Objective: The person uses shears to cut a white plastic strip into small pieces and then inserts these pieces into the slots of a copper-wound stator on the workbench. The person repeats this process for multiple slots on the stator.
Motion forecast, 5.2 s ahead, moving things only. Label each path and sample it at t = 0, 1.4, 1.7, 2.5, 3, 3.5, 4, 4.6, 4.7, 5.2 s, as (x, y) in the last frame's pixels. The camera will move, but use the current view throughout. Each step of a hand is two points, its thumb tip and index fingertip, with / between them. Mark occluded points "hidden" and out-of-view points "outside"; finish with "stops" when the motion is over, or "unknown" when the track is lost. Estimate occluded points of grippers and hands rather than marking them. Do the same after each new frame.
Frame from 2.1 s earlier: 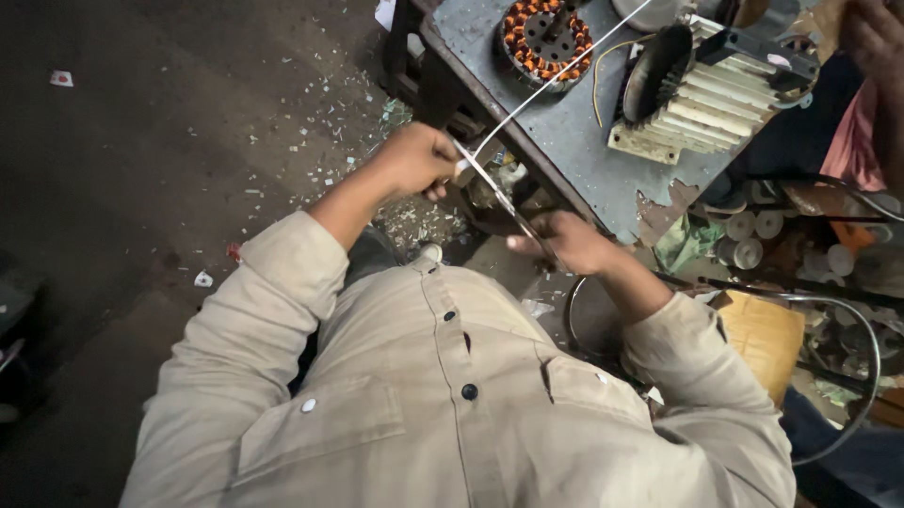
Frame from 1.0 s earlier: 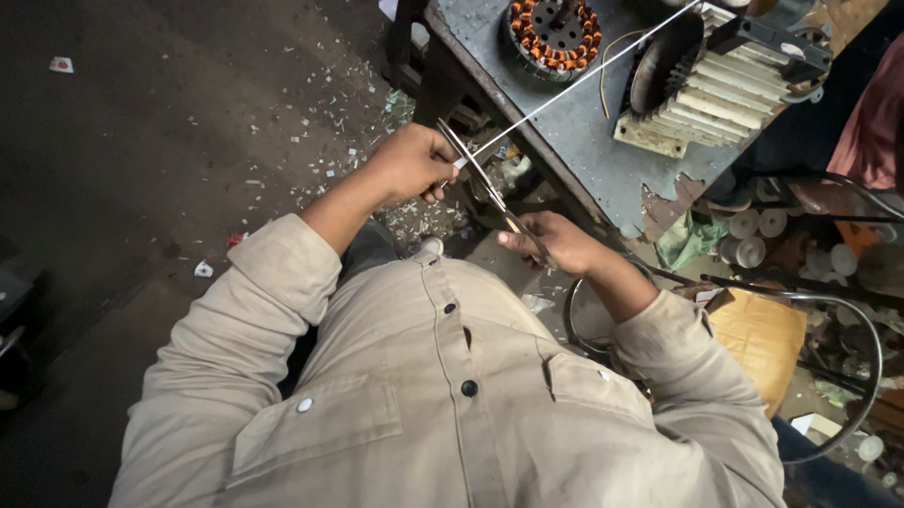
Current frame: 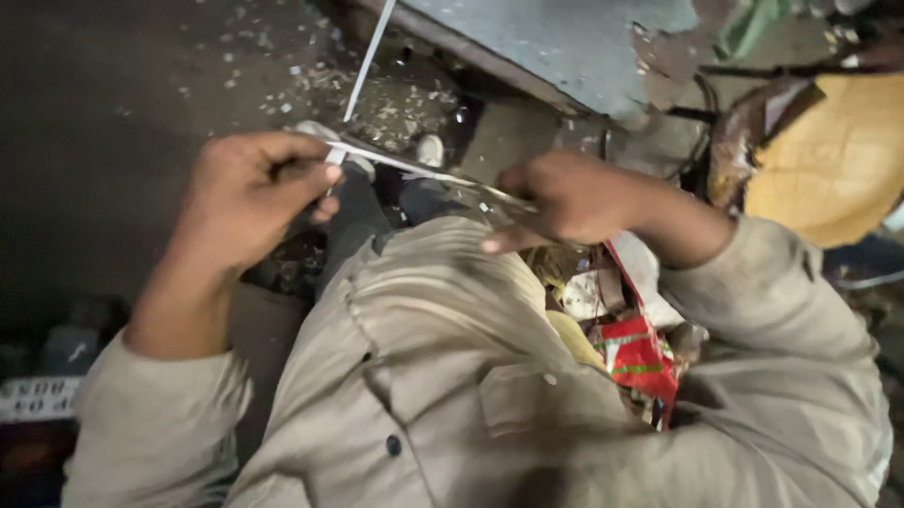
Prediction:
large metal shears: (473, 186) (439, 141) (438, 144) (503, 146) (556, 111) outside outside outside outside outside
bunch of small white plastic pieces: (336, 155) (354, 135) (354, 134) (300, 94) (305, 53) outside outside outside outside outside
left hand: (334, 171)/(337, 162) (342, 164)/(353, 138) (349, 163)/(354, 146) (302, 113)/(309, 99) (310, 69)/(315, 60) outside outside outside outside outside
right hand: (496, 250)/(530, 224) (457, 220)/(491, 162) (453, 218)/(498, 169) (531, 207)/(554, 182) (565, 170)/(586, 165) (637, 87)/(650, 113) outside outside outside outside

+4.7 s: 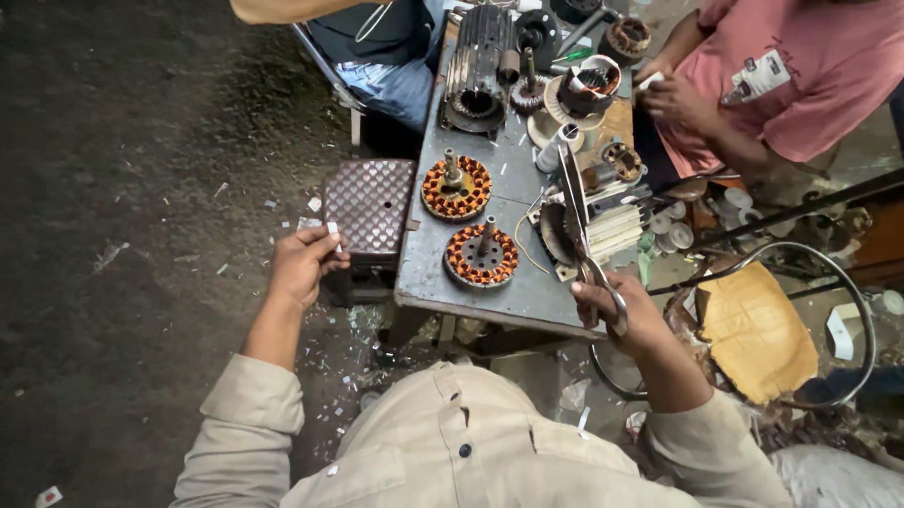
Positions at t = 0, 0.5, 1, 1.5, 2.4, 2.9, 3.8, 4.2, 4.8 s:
large metal shears: (582, 247) (588, 219) (460, 122) (424, 144) (551, 145) (555, 208) (559, 280) (573, 362) (528, 363)
long white plastic strip: (374, 21) (374, 21) (374, 21) (366, 126) (487, 222) (515, 178) (528, 246) (519, 251) (508, 257)
bunch of small white plastic pieces: (333, 229) (375, 213) (368, 178) (375, 257) (432, 340) (487, 313) (516, 332) (488, 347) (478, 351)
left hand: (341, 227)/(345, 224) (382, 212)/(386, 208) (374, 171)/(378, 169) (379, 260)/(384, 256) (428, 348)/(427, 342) (490, 322)/(492, 320) (521, 340)/(520, 336) (492, 355)/(489, 353) (483, 360)/(478, 356)
right hand: (576, 288)/(582, 300) (585, 259)/(588, 267) (417, 121)/(424, 144) (386, 217)/(405, 215) (508, 193)/(512, 186) (634, 67)/(643, 58) (523, 328)/(544, 327) (608, 399)/(603, 381) (552, 394)/(562, 394)

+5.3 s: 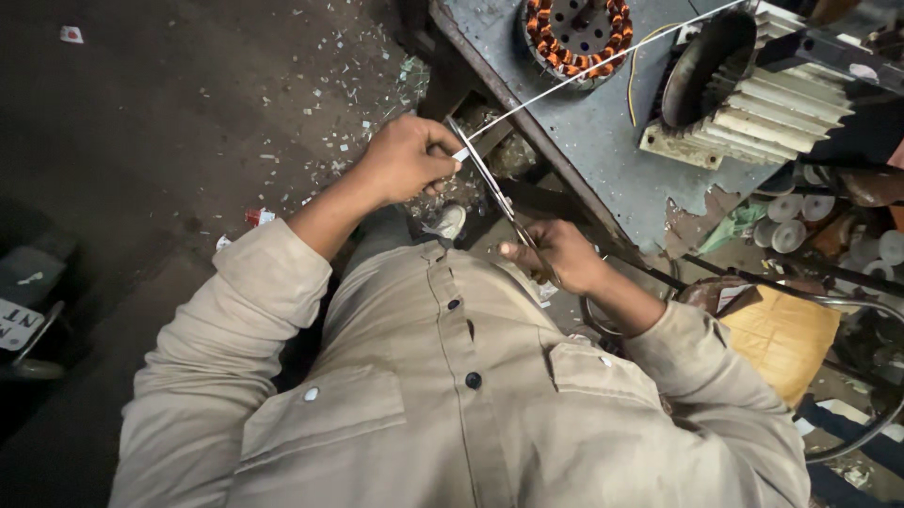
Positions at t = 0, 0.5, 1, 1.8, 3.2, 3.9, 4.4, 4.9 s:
large metal shears: (506, 207) (539, 208) (537, 197) (513, 190) (514, 185) (479, 186) (481, 201) (504, 174)
long white plastic strip: (600, 63) (600, 62) (604, 57) (608, 60) (617, 49) (615, 47) stops
bunch of small white plastic pieces: (460, 154) (471, 110) (478, 132) (467, 141) (449, 132) (434, 143) (413, 148) (444, 109)
left hand: (455, 167)/(460, 159) (470, 121)/(471, 116) (472, 142)/(476, 138) (462, 151)/(465, 143) (446, 144)/(450, 141) (429, 154)/(433, 149) (405, 156)/(412, 152) (440, 119)/(446, 116)
right hand: (505, 249)/(529, 267) (532, 254)/(549, 268) (520, 242)/(554, 248) (505, 232)/(535, 253) (501, 233)/(537, 235) (473, 227)/(496, 241) (488, 244)/(514, 257) (496, 218)/(525, 240)

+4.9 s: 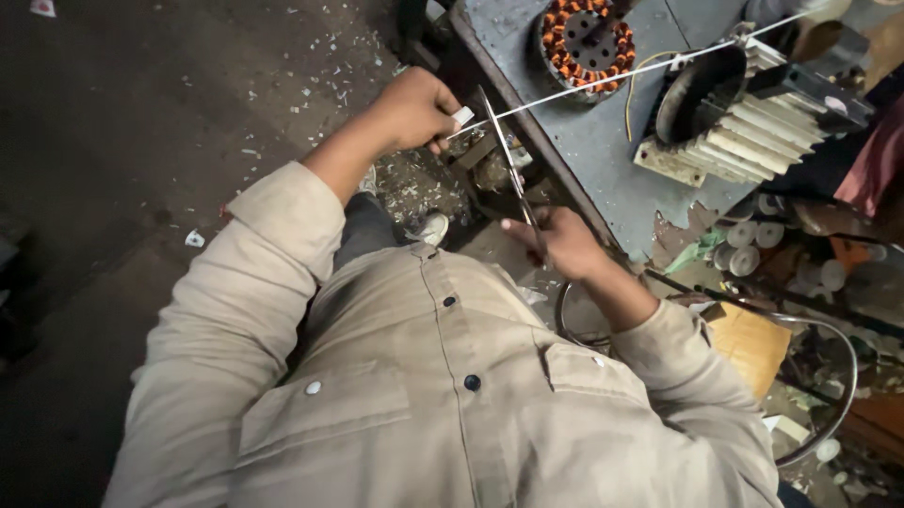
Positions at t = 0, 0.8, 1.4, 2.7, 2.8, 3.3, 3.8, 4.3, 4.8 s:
large metal shears: (517, 185) (496, 185) (519, 205) (505, 179) (504, 179) (555, 250) (620, 293) (606, 271) (615, 267)
long white plastic strip: (629, 73) (638, 66) (636, 69) (647, 64) stops
bunch of small white plastic pieces: (462, 117) (456, 132) (428, 94) (467, 126) (466, 127) (470, 68) (602, 172) (585, 170) (588, 168)
left hand: (458, 126)/(463, 124) (450, 141)/(455, 138) (422, 109)/(431, 102) (461, 141)/(465, 136) (459, 143)/(465, 136) (464, 86)/(476, 78) (605, 158)/(608, 164) (603, 146)/(599, 151) (606, 143)/(610, 153)
right hand: (508, 227)/(533, 251) (484, 224)/(509, 244) (513, 243)/(539, 264) (495, 218)/(525, 242) (497, 218)/(526, 241) (561, 300)/(582, 310) (588, 329)/(592, 352) (576, 305)/(591, 330) (590, 305)/(610, 311)

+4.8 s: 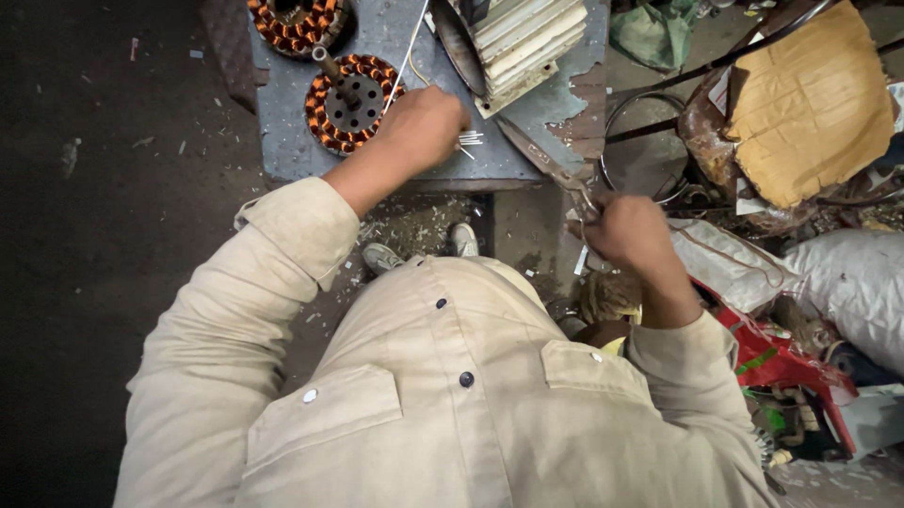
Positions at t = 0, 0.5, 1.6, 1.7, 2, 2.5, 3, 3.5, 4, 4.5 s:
large metal shears: (564, 178) (571, 164) (491, 117) (473, 113) stops
short white plastic piece: hidden hidden (433, 202) (432, 202) (415, 202) (487, 183) (476, 130) (426, 115) (393, 96) (455, 113)
left hand: (450, 128)/(463, 126) (455, 124)/(467, 126) (429, 213)/(421, 189) (425, 213)/(404, 186) (402, 213)/(375, 192) unknown
right hand: (570, 227)/(593, 212) (599, 209)/(607, 186) (536, 151)/(528, 119) (491, 182)/(498, 155) (421, 201)/(419, 191) (476, 186)/(477, 176) (469, 137)/(473, 124) (418, 128)/(425, 104) (389, 107)/(387, 94) (440, 121)/(445, 109)

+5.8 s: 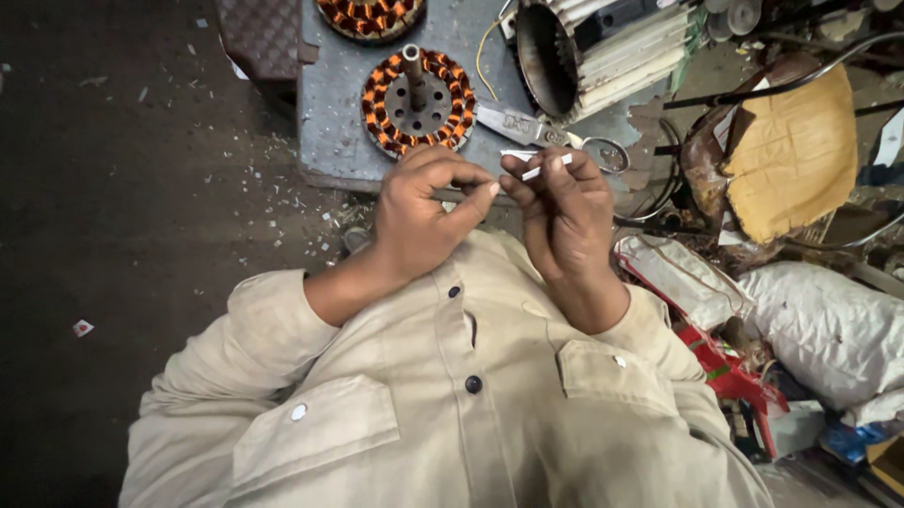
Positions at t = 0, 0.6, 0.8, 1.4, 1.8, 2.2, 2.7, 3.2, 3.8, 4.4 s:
short white plastic piece: (547, 167) (544, 169) (543, 169) (538, 169) (515, 181) (532, 163) (516, 154) (514, 148) (533, 129) (537, 155)
left hand: (489, 188)/(481, 183) (488, 190)/(478, 185) (488, 192)/(477, 184) (484, 187)/(474, 183) (484, 196)/(476, 187) (480, 189)/(468, 187) (484, 168)/(472, 164) (484, 167)/(473, 164) (484, 153)/(473, 152) (486, 182)/(474, 180)
right hand: (563, 160)/(554, 159) (559, 164)/(549, 166) (559, 166)/(549, 166) (543, 168)/(538, 169) (520, 177)/(515, 172) (549, 156)/(535, 153) (522, 147)/(520, 144) (520, 141)/(512, 141) (544, 122)/(532, 124) (550, 147)/(539, 148)

